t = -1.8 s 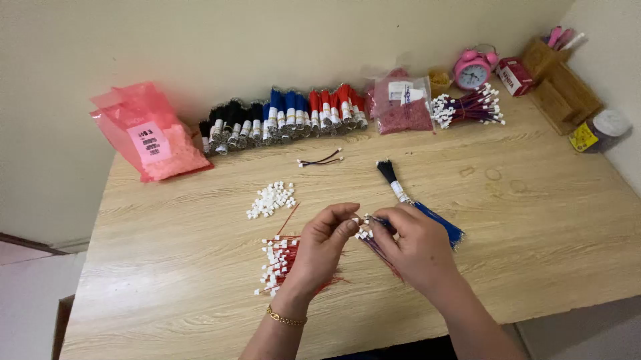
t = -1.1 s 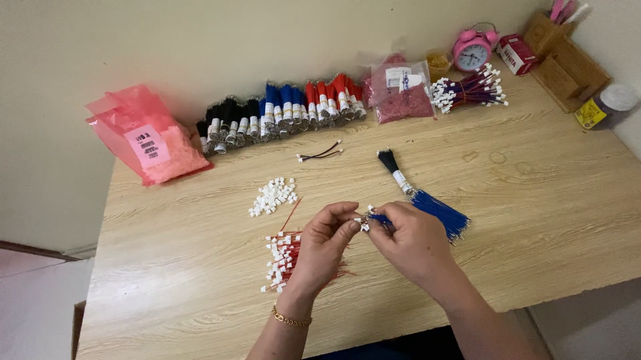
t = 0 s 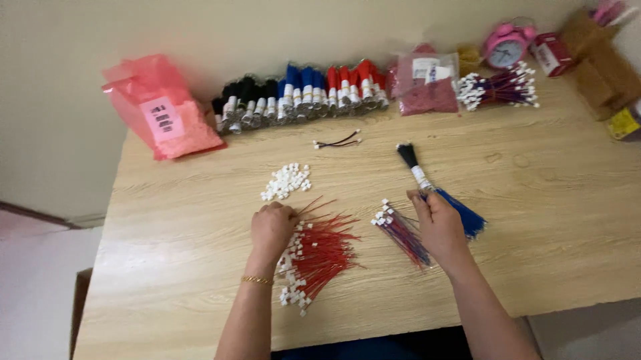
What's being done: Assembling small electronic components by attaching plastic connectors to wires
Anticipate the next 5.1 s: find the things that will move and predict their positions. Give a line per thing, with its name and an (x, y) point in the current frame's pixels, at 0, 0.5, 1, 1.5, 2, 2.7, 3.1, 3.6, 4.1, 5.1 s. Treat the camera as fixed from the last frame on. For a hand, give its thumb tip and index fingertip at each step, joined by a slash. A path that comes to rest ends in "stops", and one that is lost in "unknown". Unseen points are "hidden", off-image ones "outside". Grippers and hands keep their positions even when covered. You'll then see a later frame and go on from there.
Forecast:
small bunch of blue wires: (423, 197) (413, 200) (407, 215) (412, 215) (407, 220) (405, 218) (399, 220) (415, 201) (408, 202) (409, 215)
red wire with white connector: (314, 208) (355, 197) (385, 207) (384, 211) (385, 214) (386, 214) (387, 217) hidden hidden hidden
red wire with white connector: hidden hidden hidden hidden hidden hidden hidden (303, 218) (308, 194) (382, 211)
left hand: (298, 220)/(294, 216) (339, 194)/(339, 190) (380, 209)/(382, 206) (375, 213)/(376, 200) (377, 217)/(377, 202) (379, 216)/(379, 202) (385, 221)/(384, 209) (280, 224)/(282, 217) (290, 203)/(291, 194) (374, 210)/(378, 206)
right hand: (416, 199)/(410, 200) (410, 200)/(405, 201) (394, 219)/(393, 215) (396, 213)/(394, 210) (391, 219)/(392, 216) (393, 218)/(396, 219) (389, 222)/(391, 216) (407, 205)/(414, 215) (404, 205)/(401, 215) (393, 216)/(390, 216)

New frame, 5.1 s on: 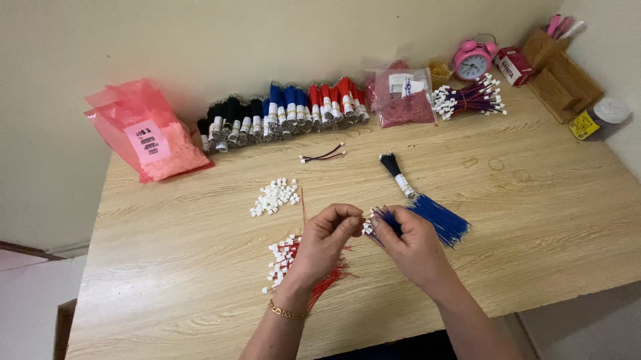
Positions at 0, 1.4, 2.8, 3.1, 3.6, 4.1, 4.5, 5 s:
small bunch of blue wires: (390, 221) (382, 223) (382, 210) (378, 213) (381, 212) (379, 222) (382, 227) (385, 227)
red wire with white connector: (302, 209) (302, 209) (302, 209) (307, 202) (315, 216) (320, 208) (354, 220) (359, 219)
left hand: (356, 219)/(360, 214) (353, 220)/(358, 215) (303, 226)/(298, 226) (308, 227)/(299, 226) (300, 227)/(293, 228) (336, 218)/(337, 214) (357, 226)/(357, 223) (354, 222)/(357, 220)

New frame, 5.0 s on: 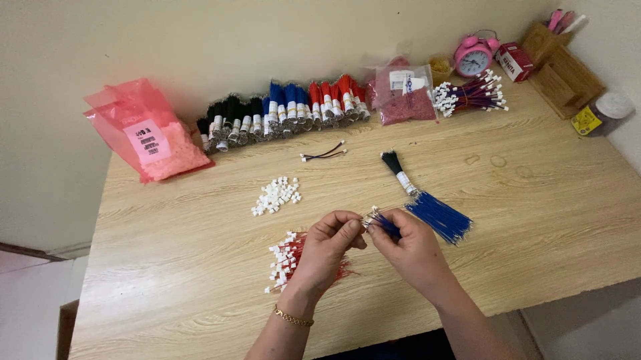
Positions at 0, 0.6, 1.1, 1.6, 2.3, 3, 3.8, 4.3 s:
small bunch of blue wires: (388, 226) (388, 226) (386, 227) (376, 230) (393, 203) (407, 205) (391, 224) (390, 221)
red wire with white connector: hidden hidden hidden hidden (304, 231) (296, 226) (390, 213) (390, 201)
left hand: (356, 222)/(359, 219) (354, 217)/(363, 220) (356, 219)/(363, 222) (355, 223)/(360, 225) (292, 234)/(291, 232) (286, 222)/(288, 220) (374, 220)/(374, 214) (358, 219)/(362, 219)
right hand: (372, 225)/(371, 225) (371, 228)/(371, 227) (371, 229)/(377, 231) (363, 227)/(366, 230) (388, 210)/(381, 203) (403, 208)/(399, 209) (386, 225)/(384, 225) (371, 226)/(373, 221)

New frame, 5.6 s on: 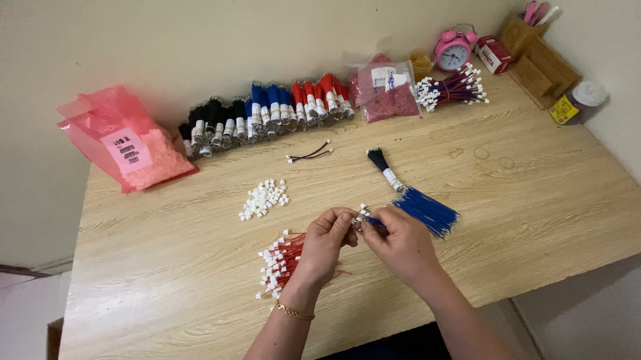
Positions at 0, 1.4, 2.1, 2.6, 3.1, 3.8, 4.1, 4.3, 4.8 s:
small bunch of blue wires: (376, 223) (387, 205) (390, 198) (380, 217) (376, 214) (375, 216) (374, 217) (372, 218) (381, 201)
red wire with white connector: hidden (302, 231) (310, 207) (366, 210) (359, 210) (357, 213) (364, 233) (358, 213) hidden
left hand: (347, 212)/(357, 216) (287, 233)/(286, 228) (297, 211)/(298, 202) (357, 213)/(359, 211) (351, 211)/(355, 215) (343, 210)/(349, 204) (346, 213)/(349, 204) (351, 216)/(351, 206) (301, 218)/(300, 205)
right hand: (363, 224)/(367, 224) (383, 209)/(384, 213) (390, 203)/(384, 210) (370, 220)/(365, 216) (365, 215)/(363, 213) (356, 222)/(358, 220) (358, 220)/(362, 223) (357, 222)/(362, 225) (378, 206)/(382, 213)

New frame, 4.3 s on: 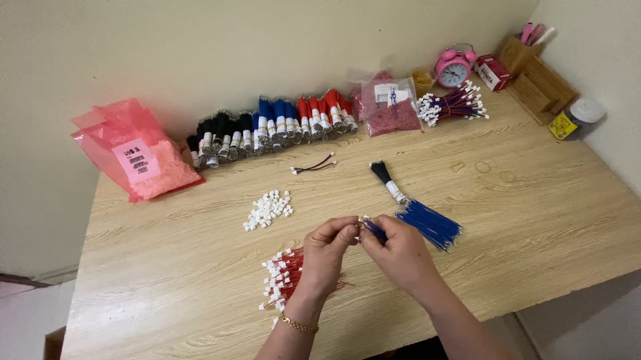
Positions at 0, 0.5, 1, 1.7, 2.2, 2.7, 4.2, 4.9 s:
small bunch of blue wires: (376, 229) (384, 213) (378, 211) (363, 233) (370, 228) (369, 234) (375, 218) (367, 231)
red wire with white connector: hidden hidden (305, 244) (352, 229) (352, 228) (350, 228) hidden hidden
red wire with white connector: hidden hidden hidden hidden hidden hidden (298, 248) (323, 226)
left hand: (355, 228)/(355, 217) (305, 229)/(304, 216) (292, 249)/(290, 244) (348, 236)/(348, 232) (346, 231)/(349, 232) (339, 230)/(343, 222) (282, 259)/(281, 252) (302, 236)/(305, 226)
right hand: (361, 233)/(366, 236) (381, 218)/(386, 225) (375, 216)/(373, 207) (357, 233)/(355, 237) (357, 231)/(355, 232) (352, 235)/(351, 238) (369, 223)/(365, 217) (353, 232)/(352, 228)

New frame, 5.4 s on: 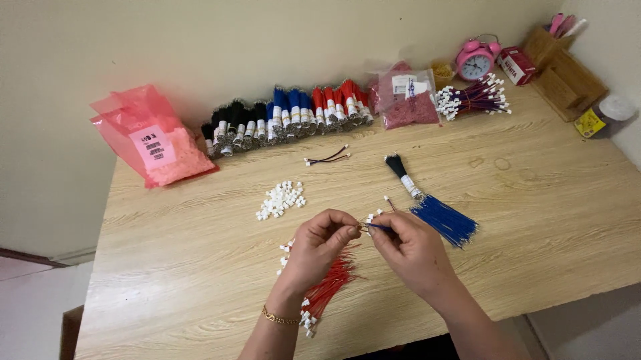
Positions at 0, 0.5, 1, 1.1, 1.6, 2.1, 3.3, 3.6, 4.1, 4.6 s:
small bunch of blue wires: (384, 229) (385, 229) (380, 231) (381, 229) (388, 214) (374, 218) (392, 226) (389, 228) (385, 230) (395, 207)
red wire with white connector: hidden hidden hidden hidden (318, 238) (337, 224) (369, 223) (366, 225) (370, 226) hidden
left hand: (356, 229)/(356, 223) (354, 228)/(357, 222) (363, 231)/(364, 227) (364, 232)/(365, 225) (308, 244)/(307, 237) (313, 228)/(316, 222) (355, 220)/(363, 217) (353, 223)/(362, 219) (361, 227)/(367, 222) (304, 238)/(306, 227)
right hand: (371, 231)/(371, 227) (373, 233)/(372, 227) (372, 234)/(371, 226) (374, 230)/(373, 227) (386, 219)/(387, 217) (371, 225)/(372, 230) (377, 227)/(375, 225) (374, 232)/(374, 231) (371, 229)/(373, 229) (394, 213)/(397, 219)

